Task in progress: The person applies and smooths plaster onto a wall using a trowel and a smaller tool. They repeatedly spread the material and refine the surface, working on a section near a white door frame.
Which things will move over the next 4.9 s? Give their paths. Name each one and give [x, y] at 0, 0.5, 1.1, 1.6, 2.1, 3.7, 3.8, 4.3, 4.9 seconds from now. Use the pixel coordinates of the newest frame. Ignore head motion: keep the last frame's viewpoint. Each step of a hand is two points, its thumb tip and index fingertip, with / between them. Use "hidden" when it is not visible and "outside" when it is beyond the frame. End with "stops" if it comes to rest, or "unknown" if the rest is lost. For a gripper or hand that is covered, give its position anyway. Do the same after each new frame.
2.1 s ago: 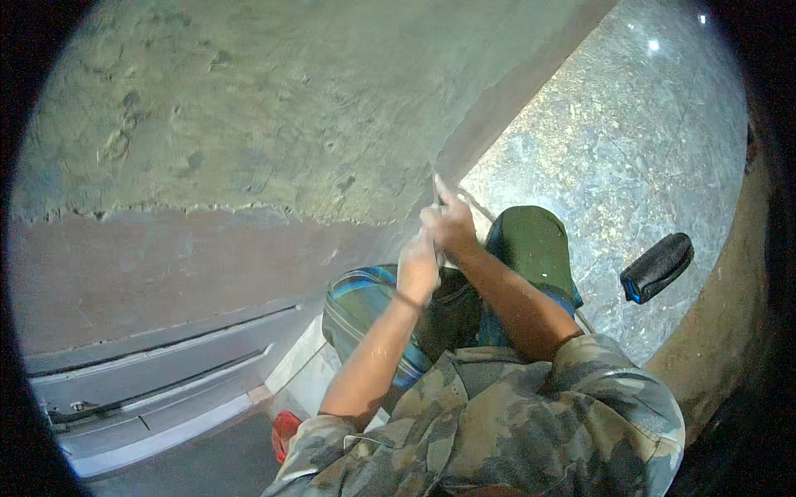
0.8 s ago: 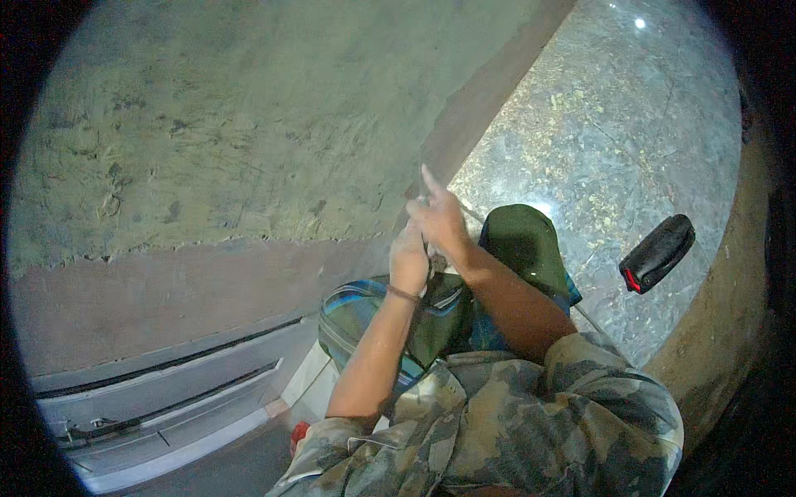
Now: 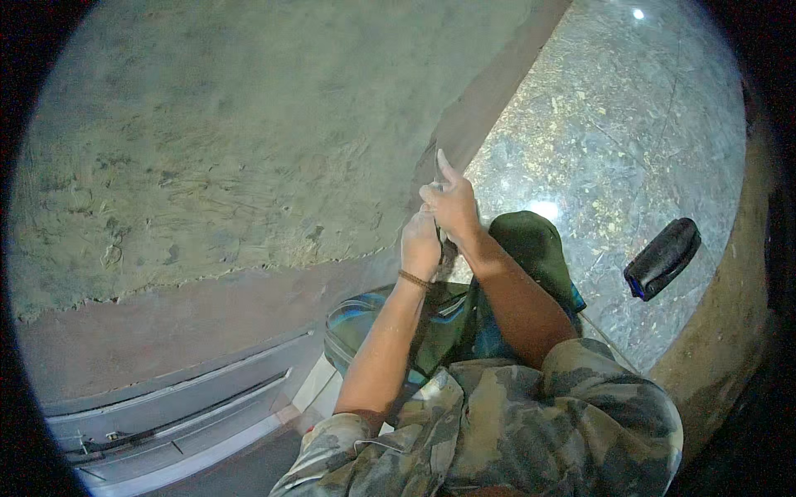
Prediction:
small metal plastering trowel: [437, 180] [434, 183] [430, 188] [424, 193] [411, 212] [430, 185] [431, 181] [429, 180] [439, 161]
left hand: [430, 215]/[430, 214] [427, 219]/[425, 214] [424, 220]/[427, 221] [418, 231]/[423, 236] [405, 250]/[414, 257] [422, 223]/[434, 229] [427, 215]/[437, 221] [422, 210]/[430, 219] [433, 198]/[436, 204]
right hand: [424, 192]/[441, 155] [421, 199]/[437, 166] [424, 201]/[438, 162] [412, 207]/[424, 169] [406, 226]/[414, 181] [421, 203]/[427, 156] [423, 200]/[428, 154] [422, 195]/[431, 150] [431, 179]/[442, 138]

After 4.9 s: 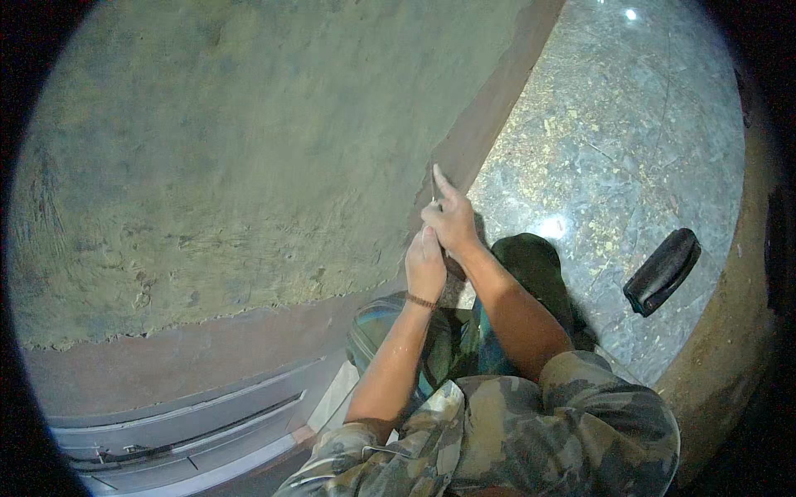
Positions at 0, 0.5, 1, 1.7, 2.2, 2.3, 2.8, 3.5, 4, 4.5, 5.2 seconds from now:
small metal plastering trowel: [434, 196] [441, 188] [442, 186] [417, 237] [416, 241] [425, 224] [421, 229] [433, 214] [429, 219] [430, 221] [419, 237]
left hand: [429, 233]/[433, 237] [439, 223]/[440, 224] [439, 225]/[440, 222] [414, 266]/[424, 265] [413, 266]/[424, 267] [423, 253]/[428, 258] [417, 256]/[426, 266] [427, 246]/[436, 249] [427, 253]/[430, 260] [424, 249]/[436, 260] [414, 258]/[432, 273]
right hand: [427, 213]/[436, 172] [432, 204]/[440, 164] [432, 205]/[442, 165] [413, 237]/[424, 199] [412, 239]/[423, 203] [416, 231]/[430, 196] [413, 234]/[426, 200] [421, 228]/[433, 197] [420, 233]/[430, 200] [419, 230]/[432, 198] [412, 244]/[425, 210]

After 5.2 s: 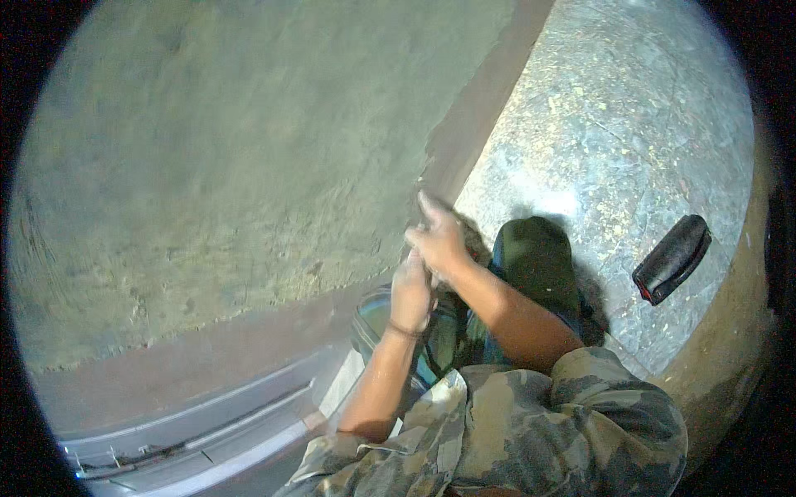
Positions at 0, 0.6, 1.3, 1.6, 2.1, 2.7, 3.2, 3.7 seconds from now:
small metal plastering trowel: [420, 222] [436, 196] [418, 223] [442, 193] [437, 199] [433, 205] [430, 215] [425, 224]
left hand: [415, 246]/[434, 261] [430, 230]/[435, 238] [410, 250]/[432, 263] [433, 221]/[439, 234] [428, 230]/[433, 242] [428, 239]/[433, 240] [427, 250]/[428, 247] [425, 255]/[424, 241]
right hand: [414, 230]/[427, 194] [420, 213]/[434, 182] [411, 232]/[424, 196] [426, 206]/[442, 179] [419, 214]/[434, 185] [424, 214]/[438, 179] [421, 223]/[433, 187] [417, 226]/[426, 189]

